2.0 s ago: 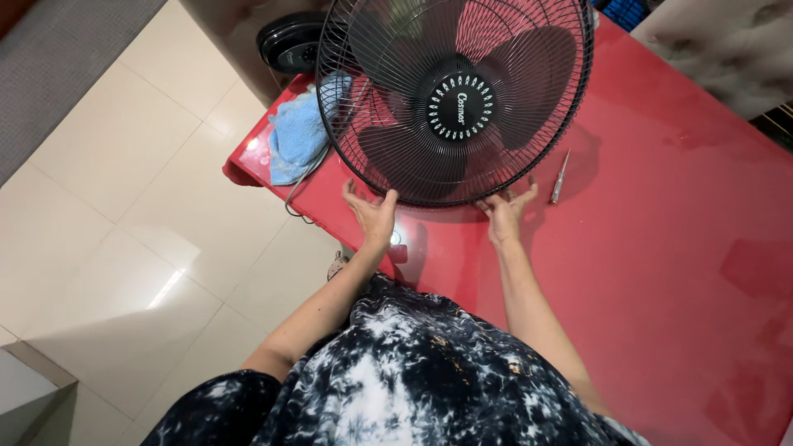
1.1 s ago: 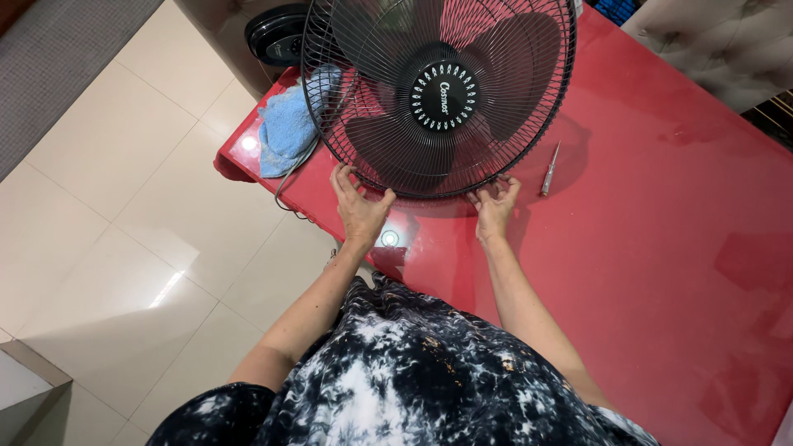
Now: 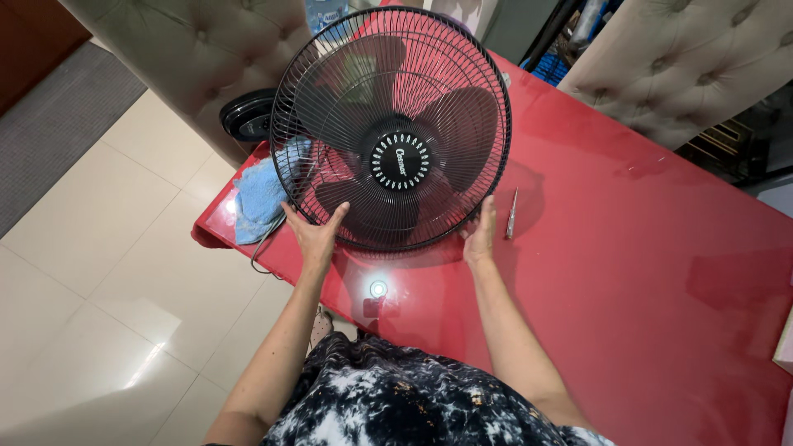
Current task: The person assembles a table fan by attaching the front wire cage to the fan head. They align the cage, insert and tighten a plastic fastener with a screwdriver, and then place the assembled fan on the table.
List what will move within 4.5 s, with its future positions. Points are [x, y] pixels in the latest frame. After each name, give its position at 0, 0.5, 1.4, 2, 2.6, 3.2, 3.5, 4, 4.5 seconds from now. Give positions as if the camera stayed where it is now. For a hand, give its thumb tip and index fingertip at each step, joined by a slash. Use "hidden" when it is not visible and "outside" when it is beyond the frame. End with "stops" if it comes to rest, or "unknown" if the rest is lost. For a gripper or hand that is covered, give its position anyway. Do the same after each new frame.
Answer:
black table fan with wire cage: [393, 136] [395, 143] [387, 137] [382, 135] [379, 136] [385, 163] [373, 167] [371, 169] [361, 166]
left hand: [347, 206]/[280, 204] [347, 210]/[282, 200] [340, 203]/[280, 193] [336, 200]/[279, 194] [334, 202]/[276, 195] [319, 217]/[270, 198] [288, 197]/[254, 188] [280, 186]/[255, 177] [265, 180]/[255, 178]
right hand: [491, 201]/[481, 198] [538, 99]/[512, 101] [498, 84]/[514, 80] [492, 81]/[502, 77] [490, 75]/[502, 80] [502, 127]/[508, 143] [491, 141]/[516, 146] [479, 146]/[516, 130] [466, 144]/[504, 135]

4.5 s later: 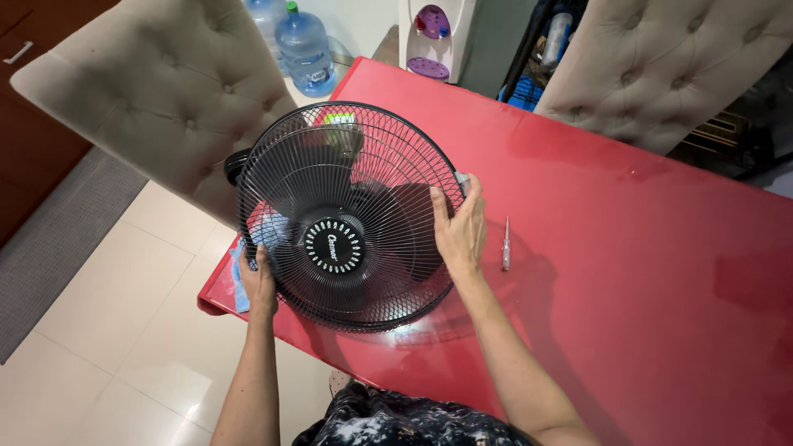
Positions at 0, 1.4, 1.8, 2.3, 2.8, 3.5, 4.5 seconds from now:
left hand: [260, 246]/[253, 244] [237, 243]/[255, 237] [240, 240]/[255, 236] [240, 240]/[255, 235] [240, 246]/[256, 240] [239, 245]/[251, 237] [252, 230]/[275, 236]
right hand: [433, 189]/[471, 173] [457, 225]/[468, 197] [456, 219]/[469, 189] [470, 198]/[469, 185] [459, 191]/[466, 184] [467, 197]/[465, 185] [475, 196]/[467, 183]

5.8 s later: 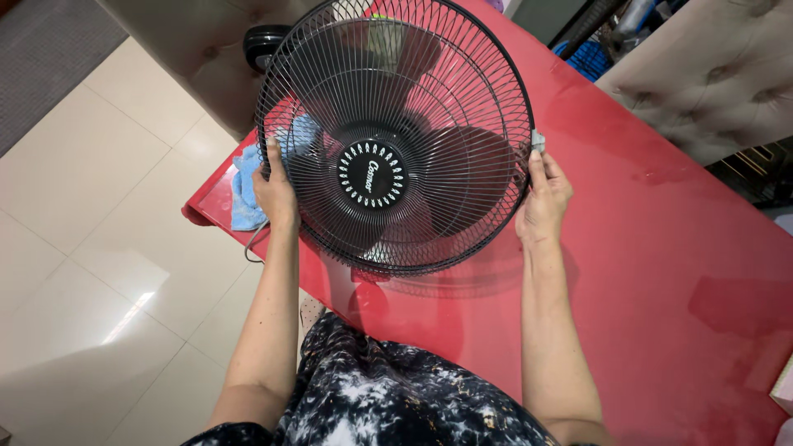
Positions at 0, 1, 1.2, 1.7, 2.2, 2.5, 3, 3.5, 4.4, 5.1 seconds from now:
black table fan with wire cage: [387, 144] [419, 154] [421, 156] [423, 159] [413, 164] [414, 166] [416, 172] [419, 167] [423, 167] [429, 165]
left hand: [272, 141]/[268, 165] [303, 168]/[290, 183] [306, 172]/[291, 185] [303, 173]/[288, 186] [297, 168]/[286, 183] [301, 165]/[287, 183] [309, 167]/[296, 184] [309, 165]/[294, 183] [316, 165]/[298, 183] [327, 165]/[306, 183]
right hand: [537, 153]/[529, 148] [584, 155]/[575, 154] [584, 157]/[578, 156] [579, 161]/[576, 159] [575, 143]/[568, 140] [555, 139]/[588, 130] [488, 30]/[506, 10] [471, 14]/[480, 21] [470, 10]/outside [329, 48]/[351, 43]

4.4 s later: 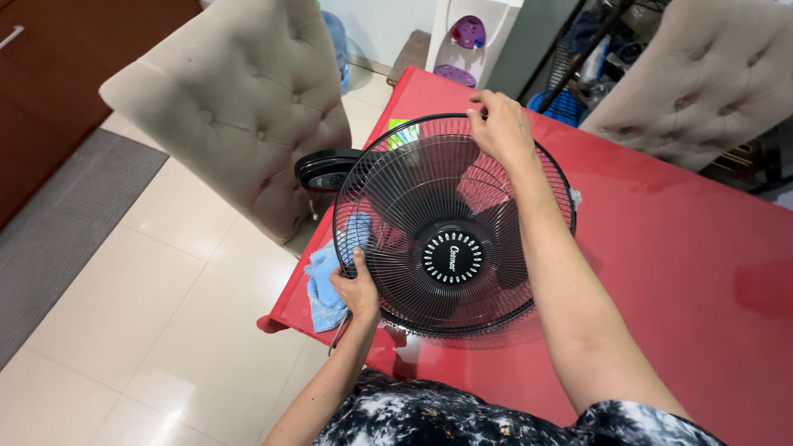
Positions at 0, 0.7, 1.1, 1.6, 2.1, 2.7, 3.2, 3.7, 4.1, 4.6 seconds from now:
left hand: [358, 249]/[340, 267] [366, 247]/[347, 265] [364, 247]/[345, 265] [363, 248]/[346, 264] [360, 250]/[344, 265] [359, 247]/[342, 264] [352, 247]/[325, 262] [356, 241]/[331, 239] [350, 238]/[331, 240] [344, 239]/[329, 243]
right hand: [468, 109]/[473, 99] [361, 157]/[376, 148] [358, 158]/[375, 148] [342, 184]/[359, 169] [370, 163]/[394, 140] [485, 220]/[540, 185] [541, 215]/[578, 214] [549, 223]/[576, 207] [551, 222]/[576, 208] [540, 222]/[573, 222]

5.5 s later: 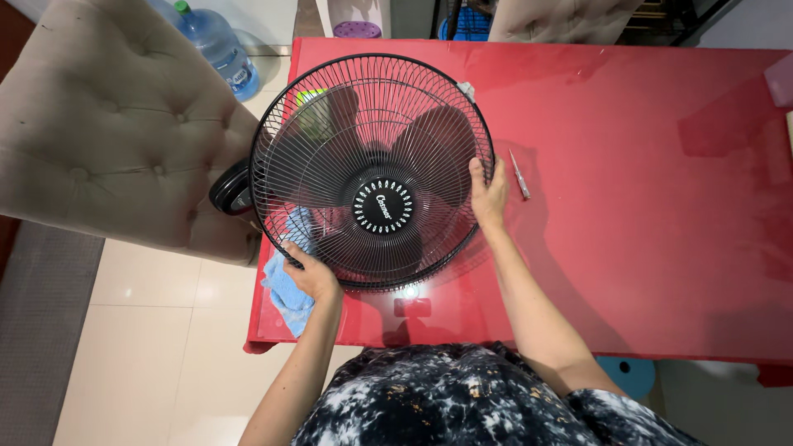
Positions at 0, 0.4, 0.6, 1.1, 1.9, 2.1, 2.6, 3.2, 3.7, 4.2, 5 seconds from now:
black table fan with wire cage: [375, 180] [376, 175] [376, 173] [372, 175] [392, 191] [394, 192] [397, 193] [380, 188] [374, 199] [377, 194] [392, 152]
left hand: [285, 242]/[285, 258] [311, 247]/[286, 250] [340, 250]/[276, 245] [337, 248]/[273, 250] [330, 272]/[316, 284] [326, 269]/[301, 302] [389, 133]/[386, 36] [370, 116]/[389, 69] [365, 114]/[380, 73] [366, 104]/[383, 67] [288, 91]/[298, 30]
right hand: [474, 161]/[484, 156] [478, 155]/[484, 153] [480, 153]/[483, 157] [488, 145]/[483, 167] [500, 129]/[496, 151] [500, 127]/[497, 149] [504, 133]/[502, 147] [489, 137]/[490, 150] [508, 210]/[471, 206] [500, 199]/[462, 200] [565, 71]/[523, 99]

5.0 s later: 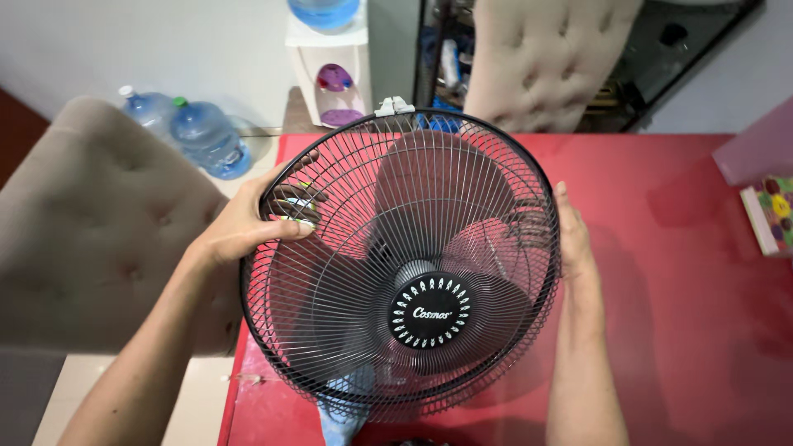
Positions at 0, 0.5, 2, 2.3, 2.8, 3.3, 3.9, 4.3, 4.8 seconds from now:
black table fan with wire cage: [406, 273] [401, 269] [436, 441] outside [429, 399] [414, 396] [407, 277] [407, 274] [361, 304]
left hand: [305, 232]/[312, 168] [235, 322]/[205, 229] outside/[183, 394] outside/[236, 441] outside/[196, 383] outside/[220, 376] [270, 250]/[256, 205] [287, 223]/[282, 200] [293, 217]/[272, 177]
right hand: [565, 186]/[525, 206] [564, 71]/[517, 94] [684, 356]/[658, 198] [712, 408]/[727, 284] [690, 242]/[667, 195] [697, 243]/[632, 213] [482, 109]/[485, 130] [466, 126]/[460, 137] [448, 220]/[442, 220]

